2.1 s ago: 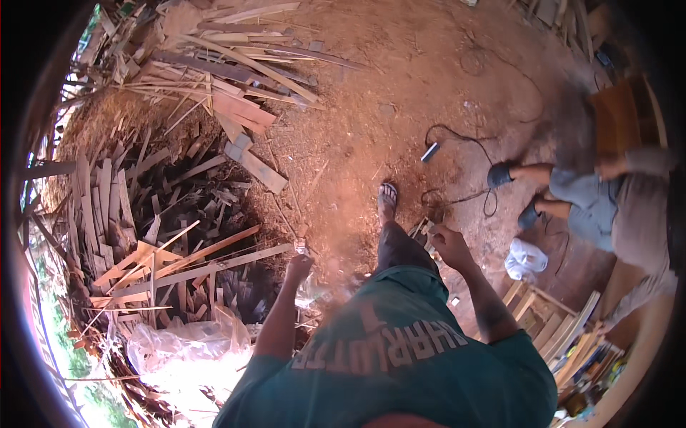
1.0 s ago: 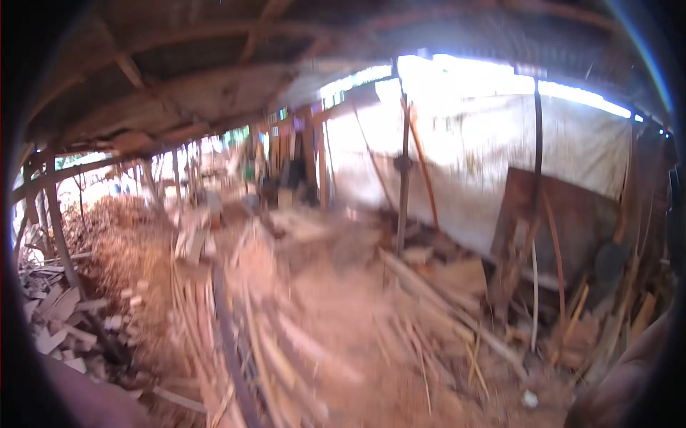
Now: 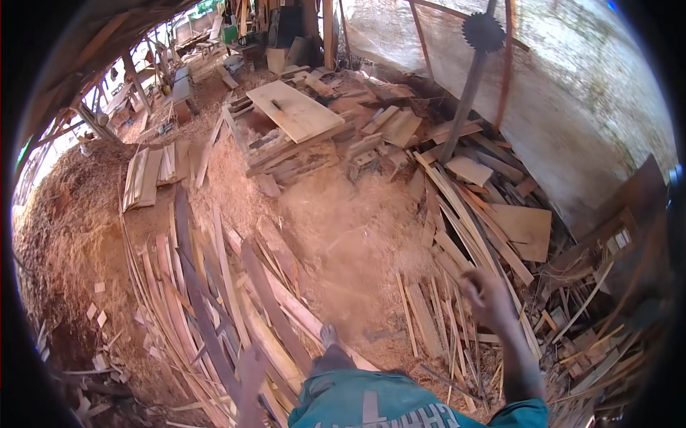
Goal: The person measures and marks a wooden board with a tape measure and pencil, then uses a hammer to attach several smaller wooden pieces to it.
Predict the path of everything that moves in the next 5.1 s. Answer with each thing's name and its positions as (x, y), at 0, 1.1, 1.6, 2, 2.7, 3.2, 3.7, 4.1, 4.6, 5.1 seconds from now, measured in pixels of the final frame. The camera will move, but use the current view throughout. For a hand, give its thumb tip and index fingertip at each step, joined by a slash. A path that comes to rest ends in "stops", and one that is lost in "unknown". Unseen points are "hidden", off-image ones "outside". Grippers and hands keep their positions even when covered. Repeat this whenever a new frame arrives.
claw hammer: hidden (372, 123) (375, 115) (405, 122) (298, 373) (297, 412) outside outside hidden hidden
left hand: (265, 356)/(260, 353) (309, 173)/(305, 180) (308, 164)/(305, 171) (320, 165)/(318, 169) (369, 215)/(367, 215) (430, 366)/(426, 361) outside outside outside unknown
right hand: (467, 288)/(468, 282) (377, 121)/(379, 124) (376, 112)/(375, 117) (399, 119)/(398, 123) (315, 381)/(315, 377) (307, 414)/(306, 412) outside outside unknown

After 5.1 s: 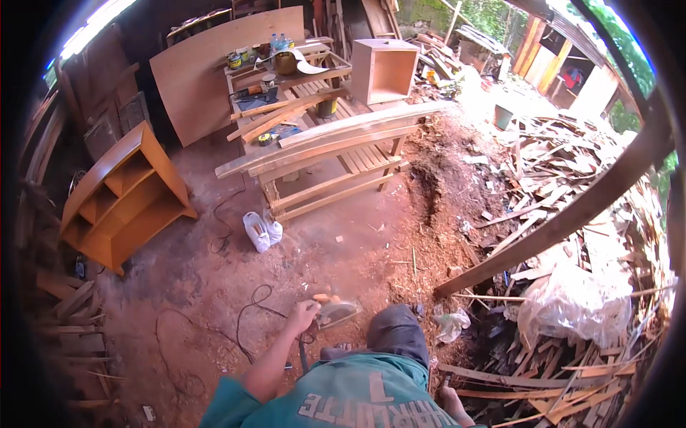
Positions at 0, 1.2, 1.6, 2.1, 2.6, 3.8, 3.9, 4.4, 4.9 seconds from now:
claw hammer: (444, 386) (385, 125) (373, 115) (360, 101) (327, 91) (429, 112) (426, 110) (417, 121) (412, 114)
orange wooden slat: (283, 116) (283, 116) (286, 119) (293, 94) (313, 101) (382, 83) (361, 64) (373, 63) (367, 81)
left hand: (318, 307)/(319, 311) (279, 125)/(273, 122) (277, 122)/(271, 117) (292, 108)/(292, 117) (330, 125)/(321, 127) (373, 108)/(370, 105) (369, 95)/(366, 91) (323, 64)/(338, 67) (302, 87)/(323, 88)
right hand: (437, 388)/(436, 392) (378, 125)/(380, 125) (366, 116)/(368, 116) (359, 100)/(359, 99) (333, 93)/(328, 83) (428, 115)/(430, 110) (427, 113)/(429, 109) (417, 118)/(407, 125) (415, 109)/(411, 119)

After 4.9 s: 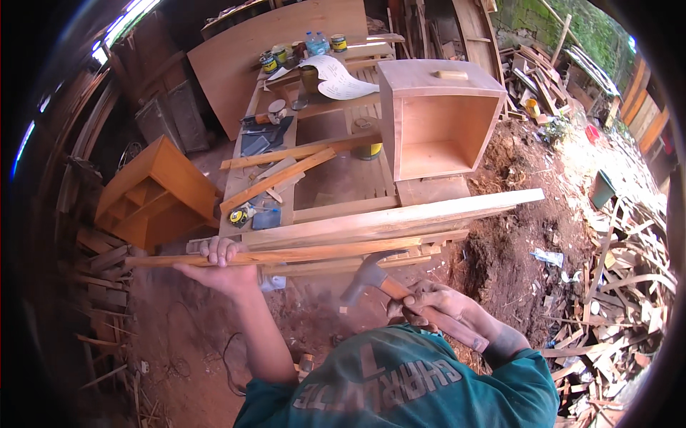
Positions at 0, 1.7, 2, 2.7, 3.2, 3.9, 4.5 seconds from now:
claw hammer: (405, 296) (462, 273) (439, 273) (355, 252) (369, 236) (432, 232) (451, 205)
orange wooden slat: (281, 255) (392, 273) (299, 231) (265, 211) stops
orange wooden slat: (277, 179) (277, 179) (277, 179) (284, 184) (302, 163) (370, 229) (354, 215)
left hand: (171, 265)/(205, 261) (341, 310)/(330, 307) (270, 274)/(260, 269) (256, 202)/(248, 190) (260, 189)/(258, 183) (316, 271)/(309, 265) (298, 248)/(295, 241)
right hand: (407, 300)/(393, 312) (459, 277)/(463, 274) (431, 278)/(440, 276) (345, 251)/(353, 255) (352, 251)/(367, 250) (422, 251)/(438, 246) (465, 222)/(464, 211)

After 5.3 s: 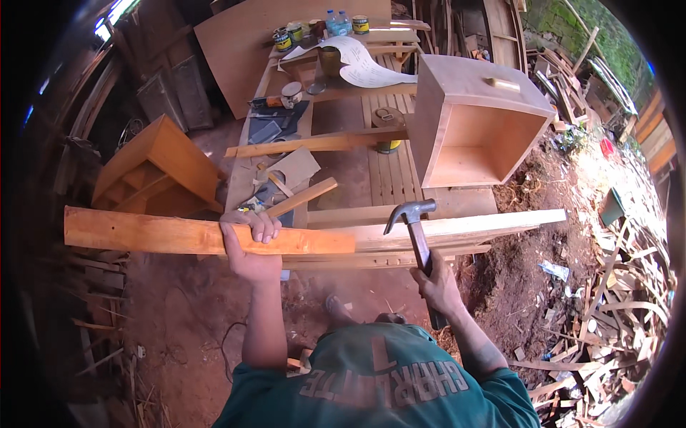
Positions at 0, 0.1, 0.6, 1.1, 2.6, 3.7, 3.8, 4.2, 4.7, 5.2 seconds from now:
claw hammer: (422, 253) (408, 257) (381, 278) (395, 314) (401, 285) (455, 217) (466, 221) (491, 257) (468, 290) (509, 250)
orange wooden slat: (220, 238) (217, 246) (243, 276) (228, 303) (267, 213) stops
orange wooden slat: (300, 146) (300, 146) (300, 146) (300, 146) (300, 146) (375, 210) (390, 222) (429, 257) (447, 176) (440, 240)
left hand: (226, 223)/(246, 221) (225, 228)/(253, 228) (288, 258)/(301, 245) (267, 296)/(281, 289) (277, 184)/(275, 172) (313, 246)/(303, 236) (333, 262)/(324, 252) (378, 304)/(365, 283) (385, 257)/(371, 254) (376, 297)/(364, 276)
right hand: (416, 268)/(425, 263) (403, 270)/(417, 266) (365, 287)/(375, 287) (391, 330)/(382, 321) (382, 297)/(393, 296) (436, 232)/(456, 228) (451, 237)/(468, 234) (483, 277)/(496, 273) (457, 308)/(467, 287) (502, 270)/(512, 268)

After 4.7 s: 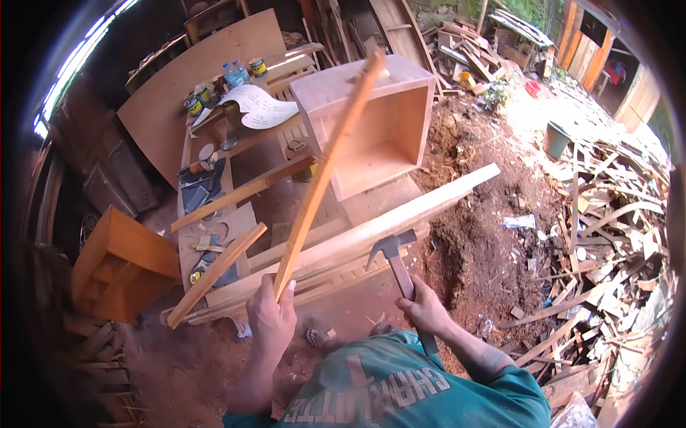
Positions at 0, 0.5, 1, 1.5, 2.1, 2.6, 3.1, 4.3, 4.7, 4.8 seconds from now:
claw hammer: (404, 280) (420, 228) (414, 232) (436, 233) (424, 222) (424, 236) (443, 257) (352, 274) (342, 276) (342, 276)
orange wooden slat: (319, 187) (349, 245) (348, 250) (342, 242) (357, 252) (362, 250) (289, 275) (195, 301) (194, 308) (193, 310)
left hand: (290, 279)/(279, 280) (309, 316)/(294, 301) (313, 319)/(300, 311) (305, 313)/(292, 299) (324, 319)/(313, 304) (329, 317)/(318, 307) (259, 308)/(253, 303) (200, 286)/(224, 273) (187, 299)/(211, 286) (183, 301)/(210, 288)
right hand: (399, 301)/(403, 278) (420, 250)/(431, 244) (413, 255)/(424, 248) (432, 254)/(440, 250) (434, 245)/(441, 239) (419, 256)/(431, 245) (449, 279)/(444, 264) (337, 276)/(344, 278) (324, 270)/(331, 277) (323, 273)/(330, 279)

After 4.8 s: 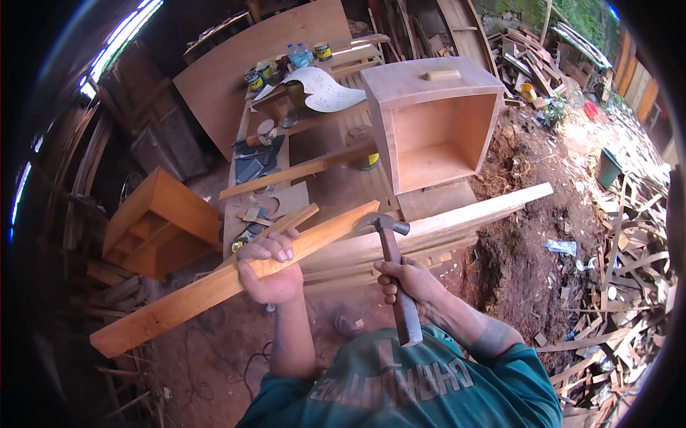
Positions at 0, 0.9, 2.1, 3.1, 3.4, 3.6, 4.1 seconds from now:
claw hammer: (394, 267) (467, 286) (403, 269) (441, 264) (464, 258) stops
orange wooden slat: (241, 275) (157, 248) (257, 231) stops
orange wooden slat: (273, 178) (273, 178) (273, 178) (279, 148) (364, 245) (358, 243) (381, 268)
left hand: (232, 265)/(263, 257) (170, 239)/(178, 253) (265, 206)/(262, 194) (264, 184)/(261, 180) (342, 260)/(332, 251) (355, 273)/(348, 264) (374, 291)/(373, 273)
right hand: (377, 261)/(383, 269) (462, 310)/(464, 293) (389, 274)/(398, 273) (423, 271)/(432, 269) (451, 266)/(453, 261) (455, 272)/(460, 266) (451, 279)/(459, 268)

